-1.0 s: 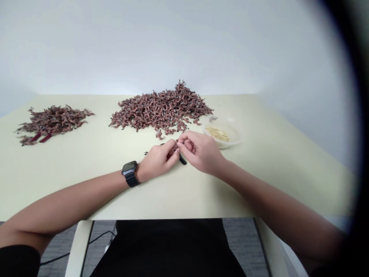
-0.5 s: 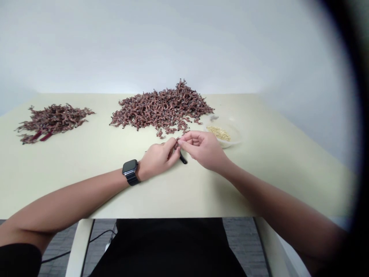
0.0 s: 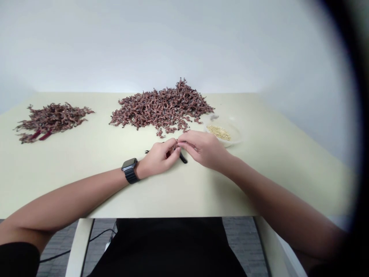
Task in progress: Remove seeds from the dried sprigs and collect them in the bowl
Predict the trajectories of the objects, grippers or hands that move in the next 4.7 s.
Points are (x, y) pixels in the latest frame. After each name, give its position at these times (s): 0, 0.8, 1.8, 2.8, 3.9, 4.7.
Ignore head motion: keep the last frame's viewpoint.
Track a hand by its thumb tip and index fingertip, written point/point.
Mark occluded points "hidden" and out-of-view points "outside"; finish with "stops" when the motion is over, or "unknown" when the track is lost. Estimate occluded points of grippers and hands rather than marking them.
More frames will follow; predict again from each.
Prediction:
left hand: (180, 151)/(176, 154) (181, 150)/(174, 155) (182, 151)/(173, 155) (181, 151)/(174, 155) (181, 151)/(175, 155) (181, 145)/(181, 136)
right hand: (184, 144)/(179, 146) (182, 143)/(183, 144) (184, 142)/(185, 142) (183, 141)/(184, 143) (181, 143)/(188, 151) (181, 143)/(181, 140)

